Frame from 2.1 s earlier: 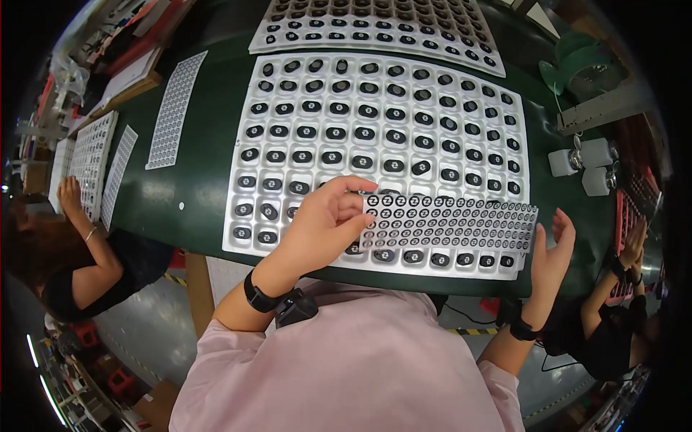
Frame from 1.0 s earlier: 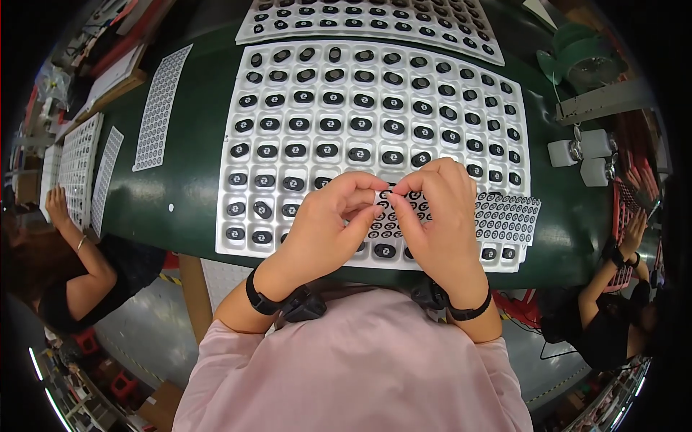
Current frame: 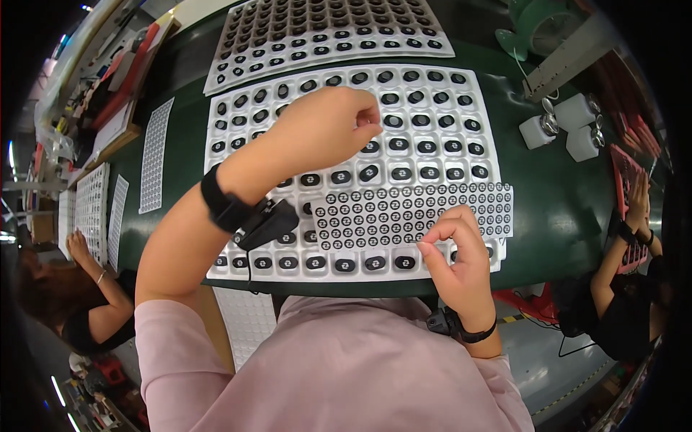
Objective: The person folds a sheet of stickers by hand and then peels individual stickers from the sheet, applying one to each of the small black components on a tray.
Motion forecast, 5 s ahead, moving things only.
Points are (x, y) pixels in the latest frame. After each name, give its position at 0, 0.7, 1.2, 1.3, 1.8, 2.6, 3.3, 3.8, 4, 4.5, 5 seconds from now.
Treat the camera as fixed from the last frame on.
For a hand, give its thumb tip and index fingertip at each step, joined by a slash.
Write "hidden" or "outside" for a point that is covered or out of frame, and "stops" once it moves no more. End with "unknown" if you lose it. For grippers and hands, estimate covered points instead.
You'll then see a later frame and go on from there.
small black oval component: (393, 121) (377, 135) (323, 254) (319, 254) (310, 254) (311, 252) (311, 252) (322, 245) (333, 233) (397, 118) (390, 121)
round black logo sticker: hidden hidden (319, 258) (308, 259) (298, 258) (308, 253) (310, 254) (321, 246) (333, 233) (396, 118) (390, 121)
left hand: (371, 130)/(367, 119) (366, 150)/(368, 127) (322, 265)/(316, 238) (319, 267)/(313, 240) (311, 262)/(306, 240) (317, 263)/(310, 240) (318, 257)/(310, 239) (328, 253)/(325, 232) (338, 248)/(333, 217) (340, 231)/(333, 184) (332, 234)/(326, 188)
right hand: (425, 245)/(433, 243) (422, 248)/(428, 244) (348, 250)/(350, 250) (338, 251)/(342, 250) (327, 252)/(332, 250) (333, 250)/(340, 247) (329, 248)/(334, 242) (345, 249)/(345, 235) (362, 240)/(362, 221) (410, 122)/(415, 111) (433, 120)/(433, 110)

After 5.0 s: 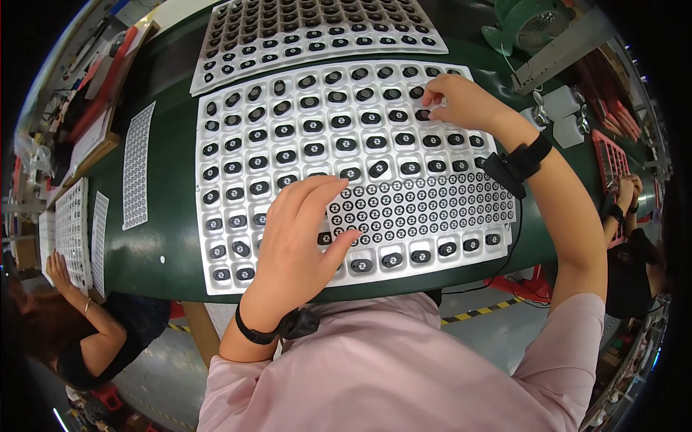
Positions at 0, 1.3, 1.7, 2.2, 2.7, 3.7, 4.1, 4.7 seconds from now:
small black oval component: (424, 114) (367, 242) (367, 242) (350, 234) (348, 235) (357, 238) stops
left hand: (350, 234)/(346, 186) (361, 253)/(359, 237) (362, 253)/(360, 237) (348, 246)/(341, 229) (343, 251)/(336, 230) (353, 250)/(347, 231) (351, 252)/(345, 231) (351, 254)/(341, 230)
right hand: (432, 116)/(431, 106) (362, 188)/(366, 183) (359, 185)/(364, 179) (357, 189)/(360, 184) (375, 232)/(380, 226) (372, 238)/(379, 231) (372, 237)/(378, 231) (364, 235)/(371, 225)

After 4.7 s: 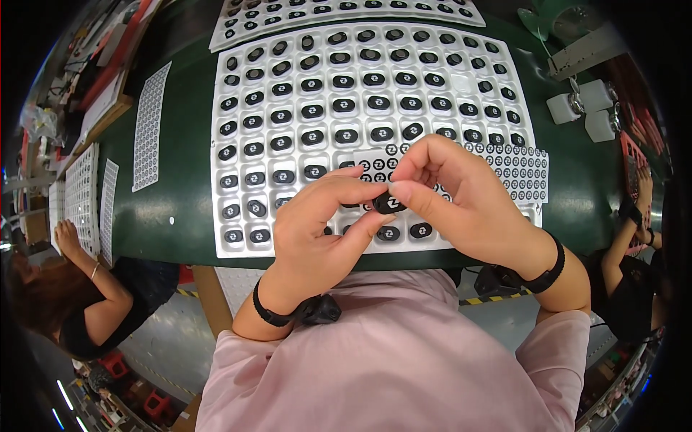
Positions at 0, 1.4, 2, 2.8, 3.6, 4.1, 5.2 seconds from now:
small black oval component: (389, 201) (461, 81) stops
small black oval component: (484, 86) (484, 86) (454, 119) (381, 189) (384, 192) (397, 199) (402, 205)
round black logo sticker: (394, 202) (461, 81) stops
round black logo sticker: hidden hidden hidden (390, 144) (394, 155) (409, 197) (406, 206)
left hand: (380, 218)/(372, 190) (383, 188)/(385, 144) (395, 185)/(389, 153) (374, 201)/(371, 183) (378, 205)/(372, 184) (385, 213)/(384, 186) (398, 220)/(390, 193)
right hand: (398, 196)/(405, 187) (480, 80)/(478, 71) (471, 123)/(465, 109) (399, 156)/(404, 144) (406, 157)/(413, 150) (421, 194)/(422, 193) (416, 208)/(424, 204)

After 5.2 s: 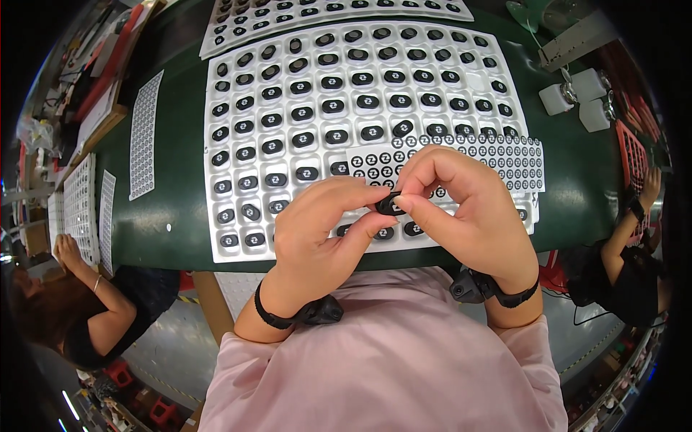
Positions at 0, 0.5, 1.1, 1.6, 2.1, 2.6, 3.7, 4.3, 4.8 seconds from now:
small black oval component: (393, 203) (392, 204) (402, 197) (481, 93) (476, 80) stops
small black oval component: (222, 85) (222, 85) (222, 85) (222, 85) (222, 85) (222, 85) (222, 85) (222, 83) (303, 208)
round black logo sticker: (397, 204) (396, 205) (404, 198) (482, 93) (476, 80) stops
round black logo sticker: hidden hidden hidden hidden hidden hidden (448, 191) (447, 200) (385, 201)
left hand: (390, 218)/(380, 191) (389, 220)/(379, 193) (391, 214)/(385, 189) (381, 188)/(373, 142) (378, 185)/(372, 146) (373, 185)/(373, 149) (215, 116)/(209, 101) (217, 94)/(214, 81) (299, 226)/(285, 192)
right hand: (407, 205)/(416, 201) (408, 205)/(417, 201) (418, 208)/(412, 182) (489, 103)/(490, 88) (486, 88)/(487, 77) (413, 142)/(420, 136) (454, 196)/(465, 187) (451, 207)/(463, 198) (397, 208)/(403, 199)

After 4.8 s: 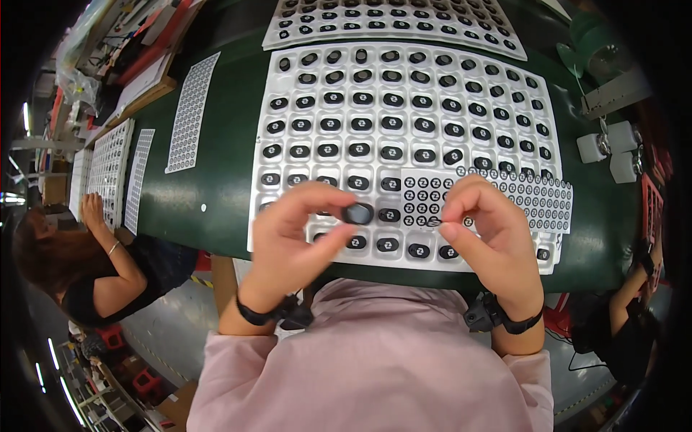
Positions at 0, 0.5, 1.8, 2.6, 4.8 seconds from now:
small black oval component: (358, 214) (406, 234) (407, 235) (369, 231) hidden
round black logo sticker: (435, 221) (412, 234) (410, 236) hidden hidden
left hand: (351, 230)/(345, 195) (400, 245)/(400, 218) (400, 244)/(400, 220) (374, 237)/(372, 221) (303, 82)/(298, 71)
right hand: (444, 230)/(452, 223) (426, 232)/(430, 229) (420, 233)/(428, 231) (398, 239)/(395, 238) (437, 286)/(439, 280)

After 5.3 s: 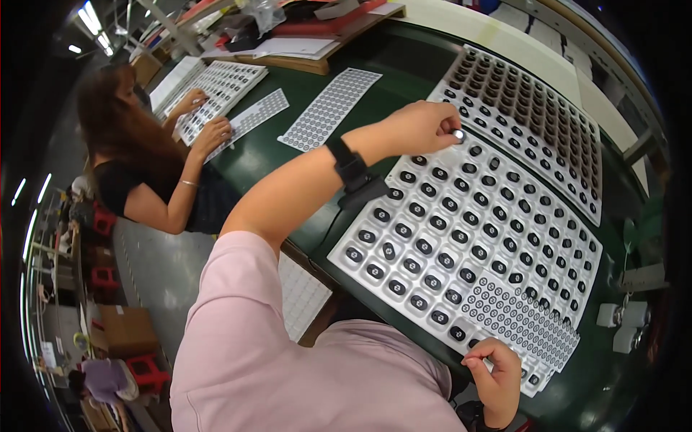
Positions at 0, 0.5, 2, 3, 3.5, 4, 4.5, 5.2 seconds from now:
small black oval component: (458, 135) (461, 341) (476, 314) (483, 305) (476, 315) (479, 316) (480, 316) (485, 316)
round black logo sticker: hidden hidden hidden (521, 316) (493, 319) (486, 319) (486, 318) (491, 318)
left hand: (456, 147)/(452, 134) (459, 347)/(477, 333) (470, 320)/(486, 309) (478, 316)/(494, 294) (464, 322)/(485, 303) (469, 322)/(489, 305) (467, 324)/(486, 304) (473, 323)/(492, 305)
right hand: (465, 361)/(469, 360) (467, 344)/(473, 333) (507, 289)/(513, 289) (523, 324)/(525, 321) (501, 321)/(502, 320) (495, 321)/(498, 322) (493, 321)/(499, 321) (497, 322)/(505, 321)

